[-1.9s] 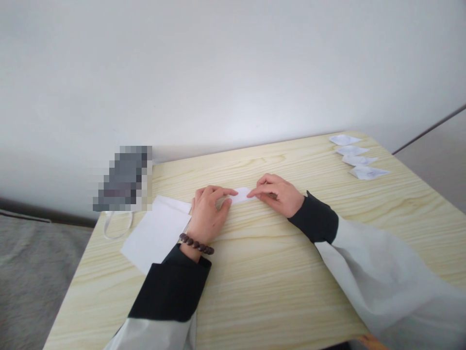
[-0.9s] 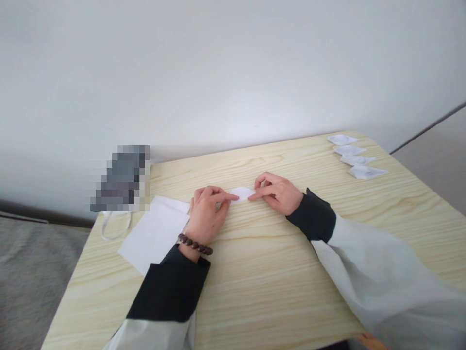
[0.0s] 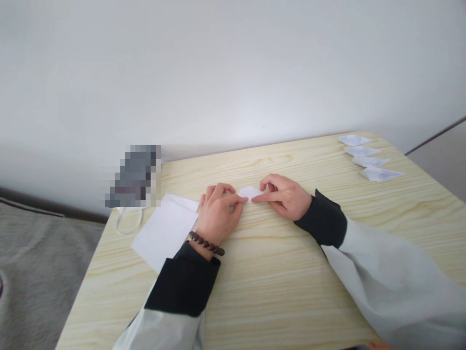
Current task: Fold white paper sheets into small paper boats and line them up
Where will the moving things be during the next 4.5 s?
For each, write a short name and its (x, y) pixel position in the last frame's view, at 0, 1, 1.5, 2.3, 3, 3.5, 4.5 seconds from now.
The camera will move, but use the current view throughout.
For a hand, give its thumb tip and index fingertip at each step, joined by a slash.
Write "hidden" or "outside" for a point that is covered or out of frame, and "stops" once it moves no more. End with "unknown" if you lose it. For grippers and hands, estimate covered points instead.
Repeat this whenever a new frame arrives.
left hand: (237, 203)/(247, 201) (237, 201)/(246, 201) (237, 202)/(247, 200) (237, 202)/(246, 201) (246, 202)/(246, 194) (245, 204)/(249, 194) (222, 208)/(244, 194)
right hand: (268, 196)/(254, 202) (275, 191)/(264, 202) (267, 199)/(254, 203) (278, 189)/(269, 195) (258, 201)/(255, 201) (253, 206)/(256, 201) (256, 203)/(258, 201)

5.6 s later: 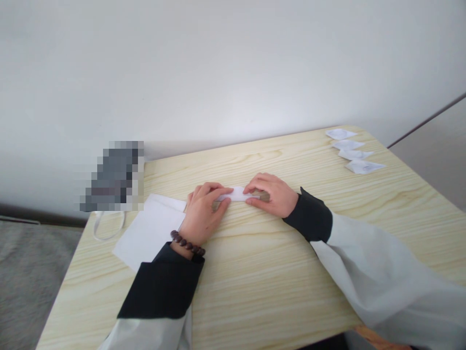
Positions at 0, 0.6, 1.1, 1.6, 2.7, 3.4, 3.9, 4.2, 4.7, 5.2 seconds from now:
left hand: (228, 198)/(233, 192) (230, 200)/(230, 190) (232, 198)/(229, 191) (232, 200)/(236, 199) (231, 201)/(241, 197) (238, 201)/(241, 189) (238, 202)/(246, 194) (237, 201)/(248, 194) (230, 199)/(242, 187) (228, 197)/(230, 182)
right hand: (246, 202)/(244, 195) (249, 196)/(247, 188) (249, 195)/(248, 193) (251, 194)/(252, 195) (254, 190)/(252, 191) (253, 191)/(247, 187) (251, 191)/(246, 190) (251, 192)/(249, 194) (257, 184)/(252, 186) (257, 184)/(253, 189)

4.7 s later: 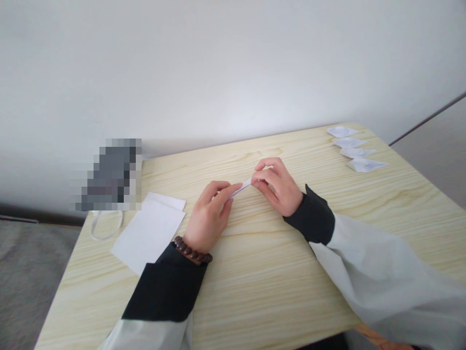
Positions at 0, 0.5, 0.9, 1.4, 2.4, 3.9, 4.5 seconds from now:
small folded white paper: (238, 190) (235, 188) (234, 188) (231, 192) (230, 201) (228, 205) (229, 216)
left hand: (230, 198)/(242, 186) (227, 196)/(230, 181) (225, 195)/(228, 188) (229, 197)/(225, 192) (243, 199)/(243, 197) (244, 200)/(243, 203) (245, 198)/(244, 205)
right hand: (257, 183)/(252, 185) (257, 183)/(253, 187) (256, 184)/(251, 187) (256, 185)/(251, 189) (251, 196)/(248, 198) (250, 200)/(246, 201) (251, 201)/(246, 203)

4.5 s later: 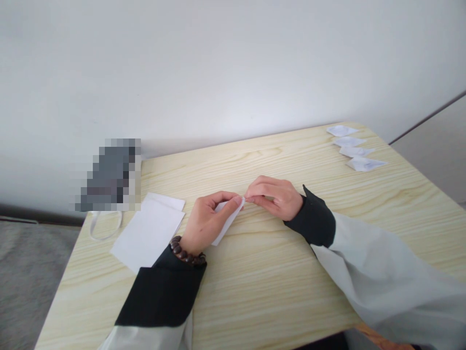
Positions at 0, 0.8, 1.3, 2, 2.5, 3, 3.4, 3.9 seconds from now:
small folded white paper: (228, 216) (229, 208) (230, 209) (230, 209) (231, 203) (243, 190) (245, 192) (249, 195)
left hand: (244, 198)/(244, 205) (246, 202)/(244, 208) (246, 204)/(246, 208) (246, 204)/(246, 208) (244, 199)/(243, 198) (237, 195)/(237, 192) (238, 197)/(223, 193) (238, 199)/(233, 195)
right hand: (250, 201)/(246, 203) (250, 206)/(251, 208) (252, 205)/(251, 209) (252, 205)/(252, 210) (254, 199)/(255, 204) (252, 195)/(246, 184) (254, 198)/(255, 195) (249, 201)/(250, 201)

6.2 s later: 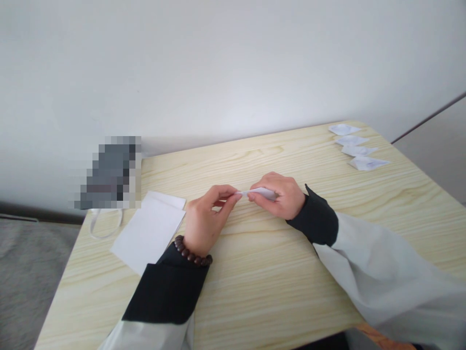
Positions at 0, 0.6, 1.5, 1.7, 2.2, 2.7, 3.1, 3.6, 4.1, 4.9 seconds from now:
small folded white paper: (257, 193) (258, 194) (261, 196) (261, 196) (255, 190) (249, 192) (246, 192) (240, 189) (236, 188) (241, 191)
left hand: (240, 196)/(237, 195) (239, 191)/(241, 197) (242, 201)/(242, 203) (240, 199)/(240, 202) (235, 192)/(235, 197) (235, 190)/(231, 190) (243, 199)/(240, 186) (242, 195)/(238, 181) stops
right hand: (250, 196)/(251, 196) (250, 197)/(248, 198) (248, 199)/(249, 200) (248, 199)/(248, 200) (251, 193)/(248, 193) (253, 188)/(254, 187) (252, 190)/(253, 185) (249, 202)/(245, 184) (249, 200)/(246, 186) (254, 190)/(251, 189)

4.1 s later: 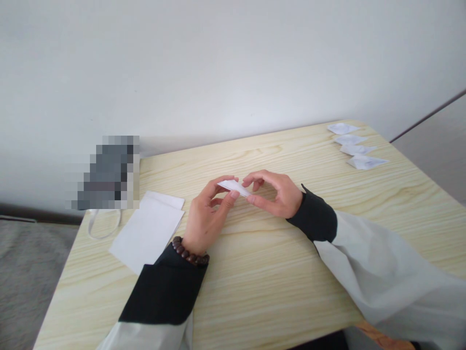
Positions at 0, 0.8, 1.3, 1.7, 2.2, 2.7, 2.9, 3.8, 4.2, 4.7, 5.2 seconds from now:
small folded white paper: (234, 188) (240, 191) (242, 192) (246, 201) (241, 206) (242, 199) stops
left hand: (239, 193)/(236, 179) (240, 193)/(236, 179) (241, 195)/(237, 180) (243, 200)/(242, 182) (233, 198)/(239, 189) (243, 198)/(239, 184) (242, 196)/(239, 183) (237, 192)/(241, 185) (237, 191)/(241, 186) (237, 191)/(240, 190) (237, 191)/(238, 191)
right hand: (248, 200)/(245, 185) (253, 190)/(250, 189) (252, 191)/(248, 191) (248, 194)/(256, 199) (246, 199)/(256, 206) (251, 193)/(259, 203) (252, 192)/(253, 195) (255, 193)/(241, 196) (254, 196)/(244, 190) (255, 196)/(245, 191) (254, 195)/(246, 195)

